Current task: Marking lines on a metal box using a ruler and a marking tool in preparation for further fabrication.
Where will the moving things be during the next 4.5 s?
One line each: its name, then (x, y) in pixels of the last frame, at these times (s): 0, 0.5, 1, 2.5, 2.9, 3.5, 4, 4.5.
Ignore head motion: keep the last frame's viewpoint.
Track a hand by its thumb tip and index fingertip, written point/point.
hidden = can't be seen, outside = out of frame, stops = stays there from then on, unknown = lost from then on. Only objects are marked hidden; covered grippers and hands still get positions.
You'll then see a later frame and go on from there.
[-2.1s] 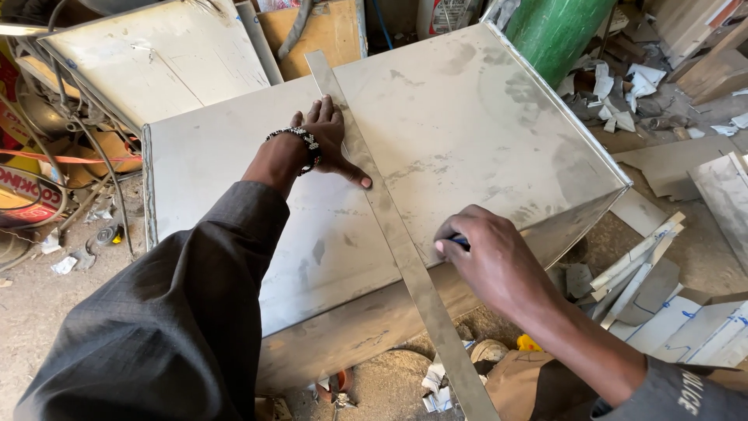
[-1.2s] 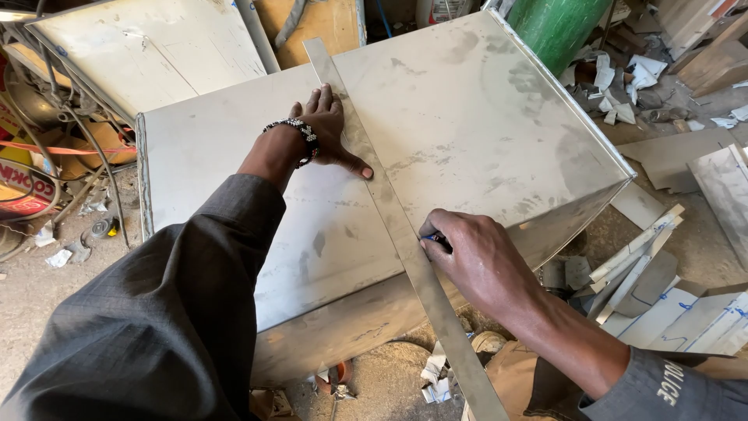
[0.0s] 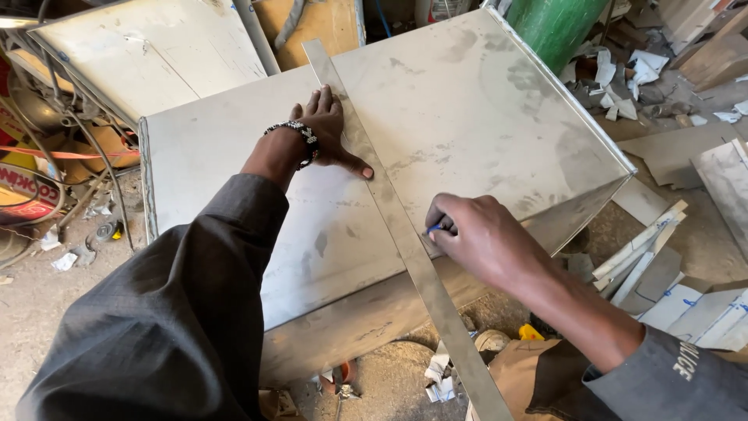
long steel ruler: hidden (402, 231) (386, 205) (399, 225) (395, 216) (393, 214) (405, 235) (428, 284)
small blue marking tool: (435, 228) (395, 171) (345, 55) (426, 191) (387, 95) (365, 106) (469, 251) (456, 290)
right hand: (439, 243)/(435, 242) (396, 165)/(399, 176) (342, 59)/(340, 59) (429, 178)/(429, 205) (383, 92)/(386, 102) (372, 116)/(371, 134) (483, 261)/(466, 259) (458, 283)/(440, 296)

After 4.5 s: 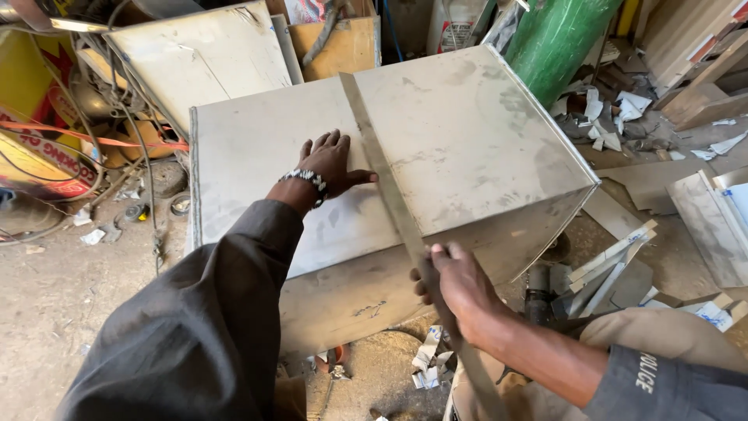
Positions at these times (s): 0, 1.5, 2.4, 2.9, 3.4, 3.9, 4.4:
long steel ruler: (415, 246) (648, 90) (419, 154) (376, 154) (370, 167) (361, 168) (354, 182)
small blue marking tool: (437, 251) hidden hidden (400, 157) (389, 181) (371, 181) (367, 208)
sheet metal box: (388, 193) (374, 240) (382, 172) (367, 147) (376, 174) (377, 160) (377, 160)
left hand: (376, 179)/(346, 140) (111, 130)/(118, 140) (204, 117)/(192, 134) (194, 137)/(195, 155) (185, 146)/(191, 156) (253, 110)/(242, 92) (349, 102)/(330, 93)
right hand: (439, 244)/(424, 257) (682, 23)/(670, 12) (424, 157)/(421, 160) (392, 158)/(394, 171) (384, 180)/(378, 190) (366, 180)/(361, 191) (362, 205)/(362, 216)

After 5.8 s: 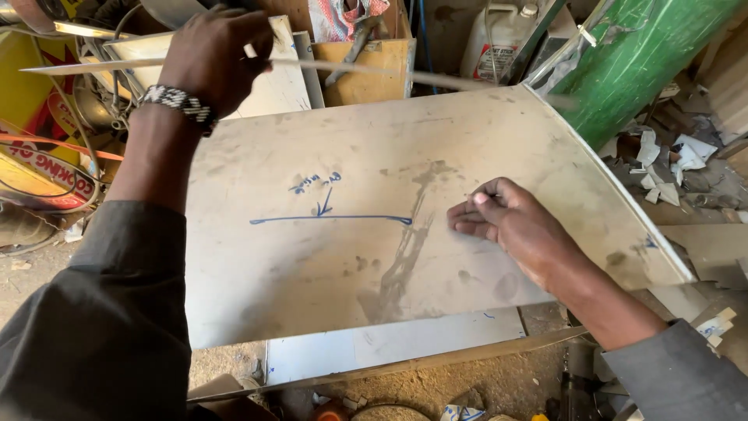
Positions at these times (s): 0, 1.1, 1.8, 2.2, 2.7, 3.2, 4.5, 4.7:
long steel ruler: (286, 64) (388, 229) (377, 247) (374, 247) (367, 245) stops
small blue marking tool: (477, 196) (418, 232) hidden hidden hidden hidden hidden hidden
left hand: (269, 62)/(262, 64) (377, 172)/(356, 134) (366, 172)/(357, 144) stops
right hand: (478, 197)/(468, 203) (418, 238)/(410, 236) (380, 411)/(400, 386) (377, 418)/(396, 395) (388, 412)/(389, 415) (374, 412)/(393, 411) (359, 416)/(391, 420) (358, 415)/(390, 416)

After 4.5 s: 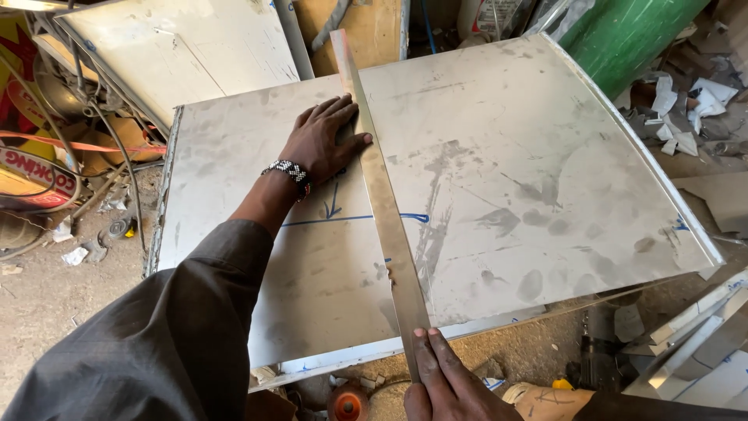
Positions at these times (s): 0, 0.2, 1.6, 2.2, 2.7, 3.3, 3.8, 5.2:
long steel ruler: (386, 213) (386, 211) (387, 211) (387, 210) (389, 211) (389, 210) (389, 206) (388, 196)
small blue marking tool: hidden hidden hidden hidden hidden hidden (421, 77) (377, 111)
left hand: (372, 137)/(358, 104) (372, 135)/(361, 105) (383, 153)/(361, 101) (381, 152)/(361, 101) (383, 151)/(362, 100) (383, 151)/(363, 102) (384, 155)/(363, 104) (387, 158)/(364, 106)
right hand: (395, 399)/(429, 401) (394, 398)/(428, 397) (406, 393)/(430, 401) (410, 395)/(428, 398) (403, 395)/(431, 401) (396, 396)/(429, 394) (416, 81)/(415, 94) (382, 107)/(386, 124)

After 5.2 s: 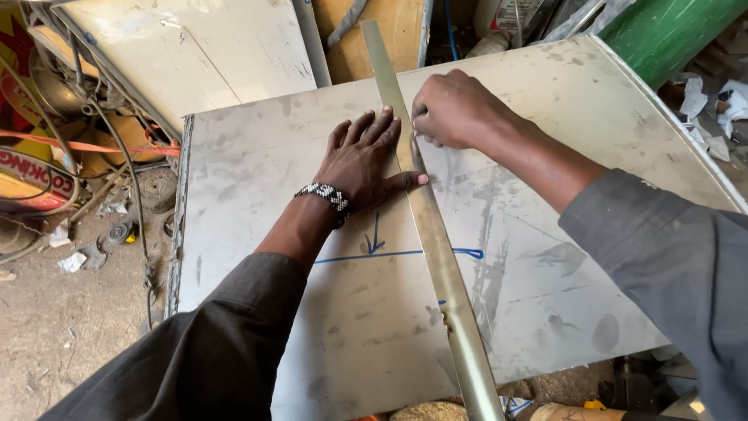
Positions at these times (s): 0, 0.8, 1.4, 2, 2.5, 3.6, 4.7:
long steel ruler: (427, 216) (433, 231) (435, 238) (432, 237) (436, 238) (428, 216) (462, 271)
small blue marking tool: (418, 123) (455, 210) (507, 365) (531, 371) (494, 330) (410, 76) outside
right hand: (425, 119)/(428, 137) (454, 209)/(460, 225) (499, 365)/(521, 381) (538, 378)/(543, 404) (492, 337)/(523, 348) (406, 75)/(412, 85) outside

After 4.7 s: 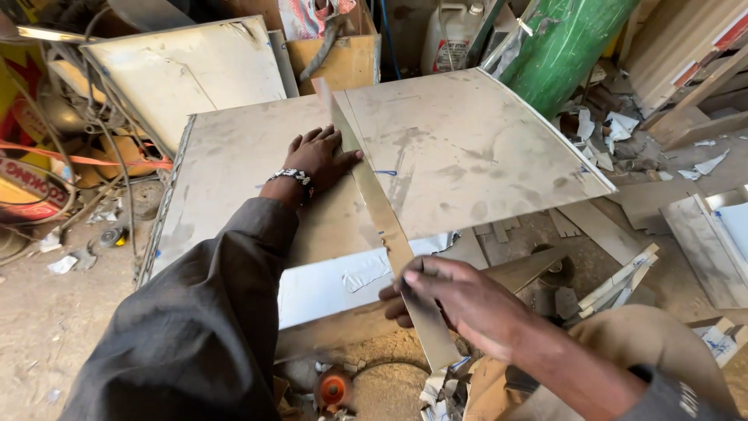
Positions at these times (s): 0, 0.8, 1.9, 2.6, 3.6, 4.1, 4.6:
long steel ruler: (380, 210) (426, 169) (74, 266) (61, 307) (133, 356) hidden hidden
small blue marking tool: (407, 278) (462, 279) (379, 249) (297, 269) outside outside outside
left hand: (364, 151)/(342, 131) (374, 144)/(365, 149) outside (28, 319)/(9, 315) (486, 206)/(490, 199) outside (699, 282)/(701, 268)
right hand: (422, 280)/(406, 288) (474, 281)/(457, 282) (390, 244)/(386, 257) (300, 269)/(299, 276) outside outside (594, 416)/(588, 419)

